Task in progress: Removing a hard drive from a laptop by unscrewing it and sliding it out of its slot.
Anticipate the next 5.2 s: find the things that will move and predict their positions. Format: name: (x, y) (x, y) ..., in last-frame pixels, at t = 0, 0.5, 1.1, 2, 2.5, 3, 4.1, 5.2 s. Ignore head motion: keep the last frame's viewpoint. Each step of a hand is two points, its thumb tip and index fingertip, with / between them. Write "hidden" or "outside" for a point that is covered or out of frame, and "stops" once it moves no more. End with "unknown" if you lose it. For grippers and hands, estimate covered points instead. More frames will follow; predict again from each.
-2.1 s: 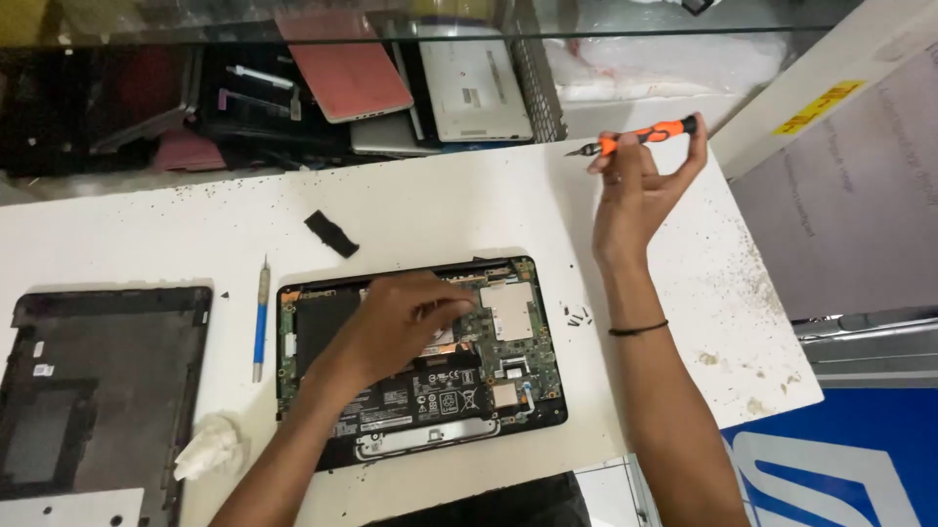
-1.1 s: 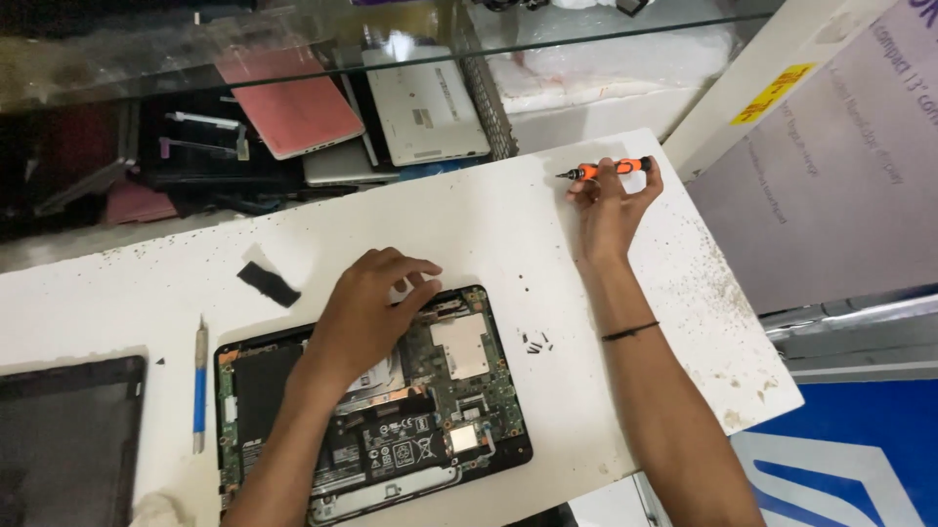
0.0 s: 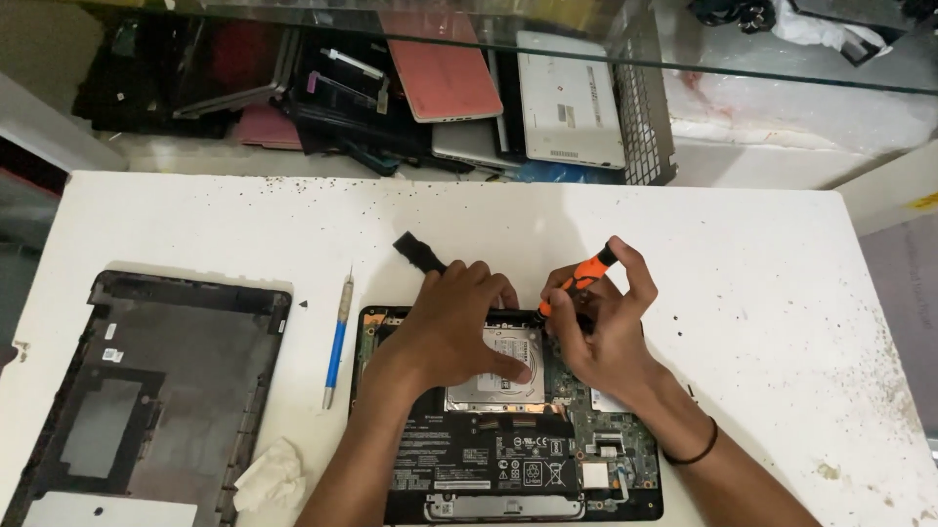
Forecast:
orange and black screwdriver: (579, 280) (575, 287) (566, 295) (551, 298) (555, 298) (556, 300) (552, 304) (553, 296)
left hand: (525, 382)/(511, 315) (521, 380)/(510, 315) (558, 329)/(574, 295) (560, 325)/(555, 287) (556, 315)/(566, 306) (567, 331)/(568, 284) (565, 336)/(559, 298) (554, 318)/(564, 302)
right hand: (561, 296)/(614, 242) (550, 303)/(599, 256) (560, 299)/(575, 272) (581, 300)/(545, 283) (594, 299)/(551, 280) (595, 304)/(554, 281) (577, 317)/(552, 282) (579, 310)/(558, 269)

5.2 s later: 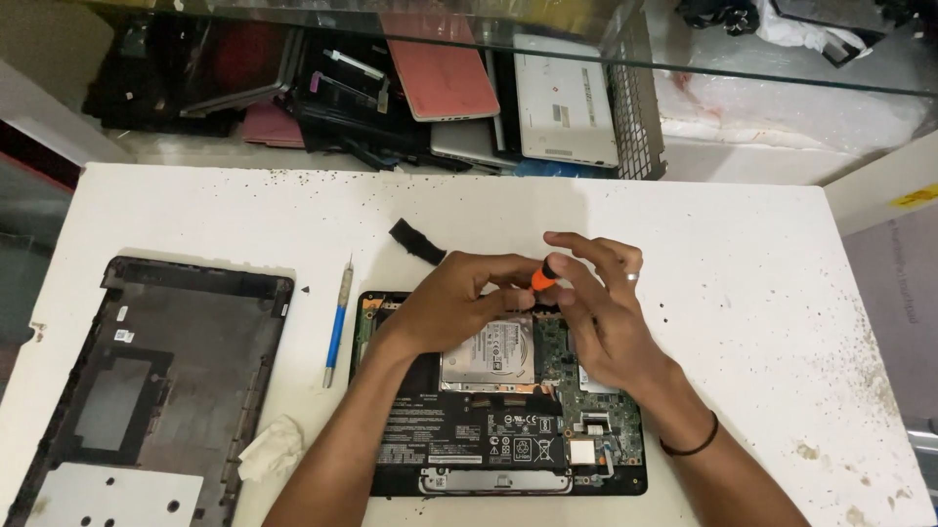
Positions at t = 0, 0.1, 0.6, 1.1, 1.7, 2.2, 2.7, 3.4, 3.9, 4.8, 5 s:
left hand: (543, 299)/(553, 284) (553, 319)/(540, 281) (552, 300)/(557, 268) (557, 320)/(533, 280) (553, 319)/(536, 281) (544, 304)/(554, 286) (547, 313)/(528, 277) (550, 320)/(542, 265) (543, 317)/(534, 277) (544, 293)/(552, 278) (548, 320)/(546, 258)

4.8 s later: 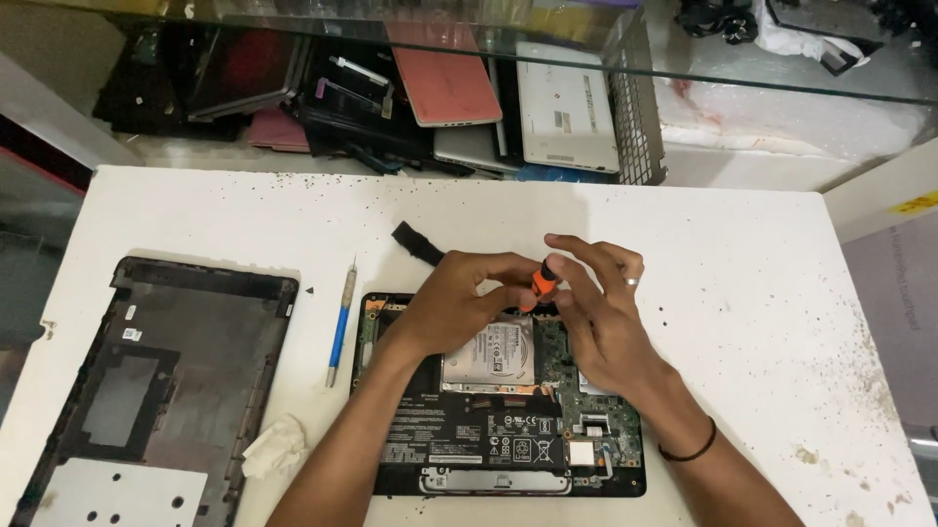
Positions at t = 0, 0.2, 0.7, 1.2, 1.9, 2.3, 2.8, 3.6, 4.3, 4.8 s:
left hand: (545, 295)/(553, 280) (549, 321)/(547, 261) (542, 307)/(540, 272) (540, 298)/(556, 283) (541, 300)/(560, 282) (541, 299)/(556, 285) (548, 313)/(526, 281) (548, 309)/(547, 285) (544, 305)/(540, 282) (550, 314)/(550, 282)

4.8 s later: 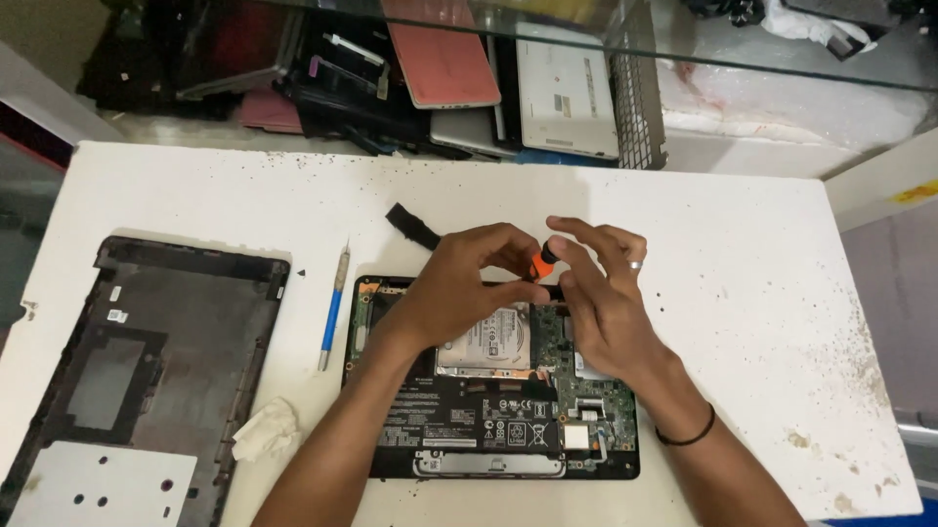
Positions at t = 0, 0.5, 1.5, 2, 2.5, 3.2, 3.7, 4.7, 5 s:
orange and black screwdriver: (541, 265) (543, 264) (539, 266) (541, 265) (541, 265) (541, 265) (552, 255) (575, 240) (585, 231)
left hand: (548, 297)/(548, 265) (541, 289)/(558, 258) (552, 301)/(553, 239) (544, 289)/(553, 271) (539, 279)/(553, 264) (550, 298)/(548, 283) (501, 253)/(506, 243) (505, 292)/(512, 287) (514, 296)/(518, 290)
right hand: (571, 272)/(546, 231) (578, 267)/(548, 235) (574, 271)/(541, 236) (578, 271)/(547, 234) (579, 265)/(547, 224) (597, 263)/(554, 233) (533, 294)/(575, 216) (565, 272)/(613, 205) (574, 260)/(636, 190)

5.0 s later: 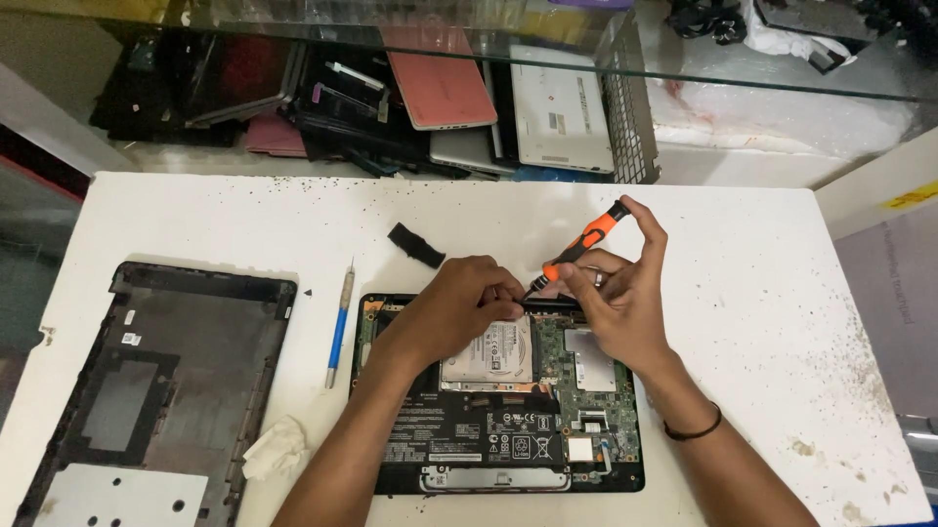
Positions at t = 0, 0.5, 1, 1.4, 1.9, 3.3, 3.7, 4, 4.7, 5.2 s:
orange and black screwdriver: (580, 246) (753, 194) (749, 204) (741, 204) (534, 254) (489, 277) (478, 285) (480, 281) (483, 278) (486, 273)
tiny black screw: (522, 305) (555, 284) (651, 307) stops
left hand: (513, 310)/(517, 304) (549, 287)/(553, 289) (646, 312)/(640, 311) (554, 279)/(551, 276) (468, 298)/(464, 296) (471, 300)/(473, 293) (478, 300)/(496, 281) (496, 307)/(495, 276) (482, 296)/(496, 276) (484, 292)/(499, 265)
right hand: (571, 274)/(627, 205) (738, 196)/(821, 185) (741, 204)/(799, 204) (733, 203)/(787, 200) (523, 283)/(570, 212) (478, 306)/(494, 250) (501, 290)/(471, 266) (511, 285)/(474, 261) (512, 285)/(479, 255) (513, 280)/(483, 248)

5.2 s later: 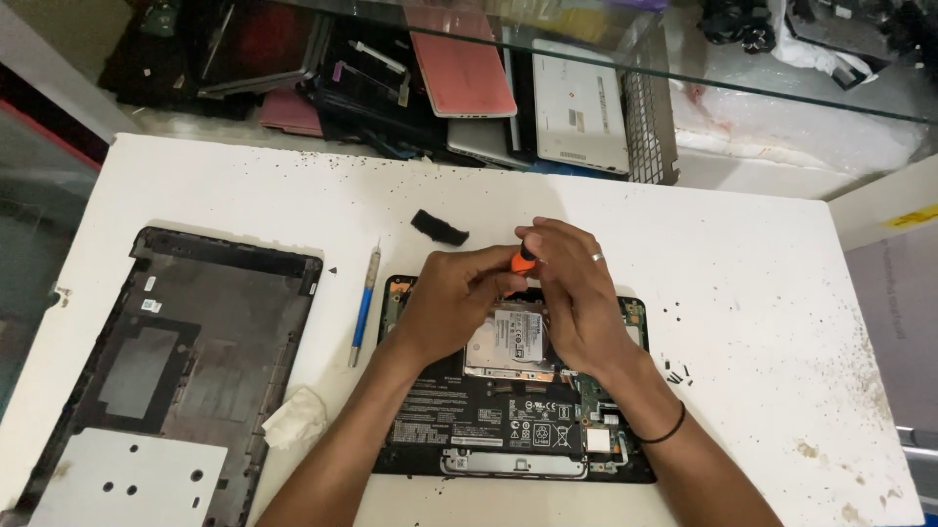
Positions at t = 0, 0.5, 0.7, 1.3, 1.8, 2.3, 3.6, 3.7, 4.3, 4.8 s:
left hand: (518, 280)/(534, 254) (538, 285)/(531, 240) (547, 282)/(548, 246) (532, 290)/(513, 268) (529, 294)/(522, 258) (525, 287)/(541, 254) (519, 280)/(532, 268) (536, 292)/(516, 260) (522, 276)/(536, 238) (530, 293)/(518, 267)
right hand: (549, 269)/(524, 235) (549, 270)/(529, 231) (550, 267)/(531, 228) (550, 273)/(530, 235) (549, 275)/(529, 234) (549, 276)/(532, 231) (541, 275)/(524, 231) (543, 276)/(524, 231) (553, 271)/(540, 222) (546, 276)/(531, 229)

